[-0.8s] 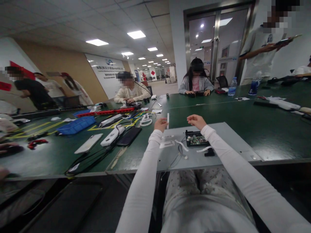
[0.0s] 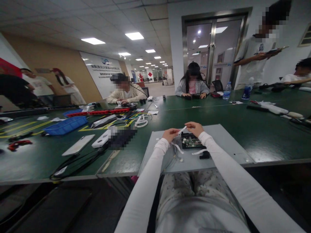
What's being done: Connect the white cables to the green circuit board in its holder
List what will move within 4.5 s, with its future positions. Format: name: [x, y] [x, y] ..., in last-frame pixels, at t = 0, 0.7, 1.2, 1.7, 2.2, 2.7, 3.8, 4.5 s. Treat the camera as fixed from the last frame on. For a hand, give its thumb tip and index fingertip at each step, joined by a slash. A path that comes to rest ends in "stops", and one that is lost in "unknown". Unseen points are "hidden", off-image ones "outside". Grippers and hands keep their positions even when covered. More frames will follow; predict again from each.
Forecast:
left hand: [179, 134]/[180, 132] [180, 136]/[180, 133] [179, 136]/[179, 133] [178, 137]/[179, 135] [177, 137]/[179, 136] [178, 138]/[180, 137] [177, 138]/[181, 139] [176, 138]/[180, 140]
right hand: [187, 129]/[185, 125] [188, 129]/[187, 127] [190, 129]/[189, 128] [190, 130]/[188, 130] [190, 132]/[187, 131] [189, 133]/[186, 133] stops

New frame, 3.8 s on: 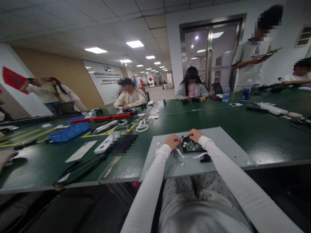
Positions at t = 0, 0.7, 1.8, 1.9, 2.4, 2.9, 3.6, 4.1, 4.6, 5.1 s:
left hand: [178, 142]/[182, 142] [177, 141]/[181, 143] [177, 142]/[180, 144] [177, 142]/[180, 144] [177, 142]/[181, 143] [177, 142]/[181, 144] [176, 142]/[181, 143] [176, 142]/[180, 144] [175, 141]/[180, 139] [180, 155]/[181, 150]
right hand: [190, 137]/[187, 137] [190, 136]/[187, 137] [191, 136]/[188, 137] [190, 136]/[188, 137] [190, 136]/[187, 137] [190, 136]/[187, 137] [190, 137]/[187, 136] [190, 136]/[187, 136] [192, 135]/[190, 133] [194, 136]/[193, 131]

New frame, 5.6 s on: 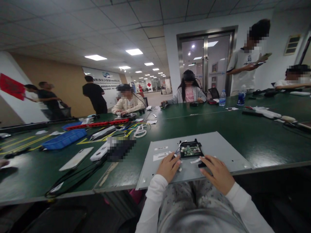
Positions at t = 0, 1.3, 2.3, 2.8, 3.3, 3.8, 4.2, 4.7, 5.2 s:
green circuit board in black holder: [190, 151] [190, 151] [190, 151] [190, 151] [190, 151] [190, 151] [190, 149] [192, 148] [200, 142]
large gray flat panel: [192, 159] [192, 159] [192, 159] [192, 159] [192, 159] [192, 159] [192, 158] [194, 156] [201, 149]
white flat ribbon cable: [179, 144] [179, 144] [179, 144] [179, 144] [179, 144] [179, 144] [179, 143] [181, 142] [190, 137]
white flat ribbon cable: [175, 158] [175, 158] [175, 158] [175, 158] [175, 158] [175, 158] [173, 156] [175, 155] [185, 147]
left hand: [180, 163]/[180, 157] [180, 164]/[181, 159] [180, 164]/[180, 160] [181, 167]/[180, 160] [171, 159]/[169, 150] [146, 147]/[144, 141] [155, 158]/[151, 152] [159, 155]/[154, 149] [164, 144]/[160, 141]
right hand: [203, 171]/[200, 159] [196, 173]/[194, 163] unknown

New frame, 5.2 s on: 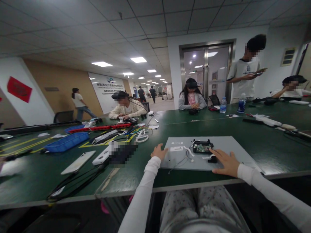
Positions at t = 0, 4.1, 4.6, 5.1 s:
green circuit board in black holder: [203, 148] [242, 128] [246, 127] [247, 127]
large gray flat panel: [204, 155] [252, 142] stops
left hand: [167, 149]/[163, 145] [161, 154]/[160, 151] stops
right hand: [214, 170]/[210, 150] [250, 132]/[251, 132] [254, 132]/[254, 131] [254, 132]/[254, 131]

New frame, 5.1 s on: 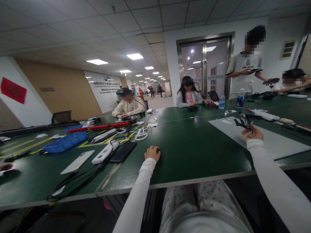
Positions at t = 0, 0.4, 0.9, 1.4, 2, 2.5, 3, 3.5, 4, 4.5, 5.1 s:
green circuit board in black holder: [244, 122] [237, 125] [198, 135] [195, 139] [196, 140] stops
white flat ribbon cable: hidden hidden [178, 144] [177, 149] [166, 140] [146, 144] [149, 143] [150, 142] [149, 141] [148, 144] [148, 146]
left hand: [160, 151]/[159, 149] [160, 152]/[159, 149] [167, 143]/[170, 142] [172, 147]/[172, 147] [160, 142]/[160, 142] [144, 145]/[144, 145] [145, 146]/[143, 145] [146, 145]/[145, 144] [145, 146]/[145, 146] [147, 150]/[147, 150] [146, 151]/[145, 151]
right hand: [252, 127]/[252, 126] [241, 127]/[242, 123] [200, 132]/[199, 128] [198, 136]/[198, 132] stops

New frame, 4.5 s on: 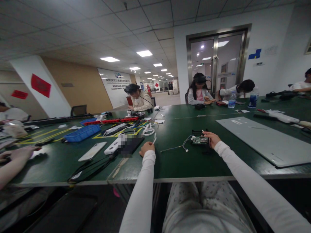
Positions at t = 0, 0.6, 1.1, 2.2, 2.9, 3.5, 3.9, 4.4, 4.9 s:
white flat ribbon cable: hidden hidden [188, 137] [179, 129] [150, 137] [153, 139] [152, 138] [153, 137] hidden
left hand: [153, 144]/[153, 144] [152, 145]/[152, 145] [183, 135]/[184, 134] [172, 130]/[173, 128] [149, 140]/[149, 141] [150, 143]/[151, 143] [150, 143]/[152, 143] [152, 142]/[151, 143] [161, 138]/[161, 136]
right hand: [204, 136]/[203, 133] [204, 136]/[204, 132] [206, 130]/[204, 132] [207, 129]/[203, 129] [207, 130]/[203, 131] [206, 130]/[203, 131] [207, 130]/[203, 131] [205, 132]/[203, 132] [206, 138]/[207, 132]

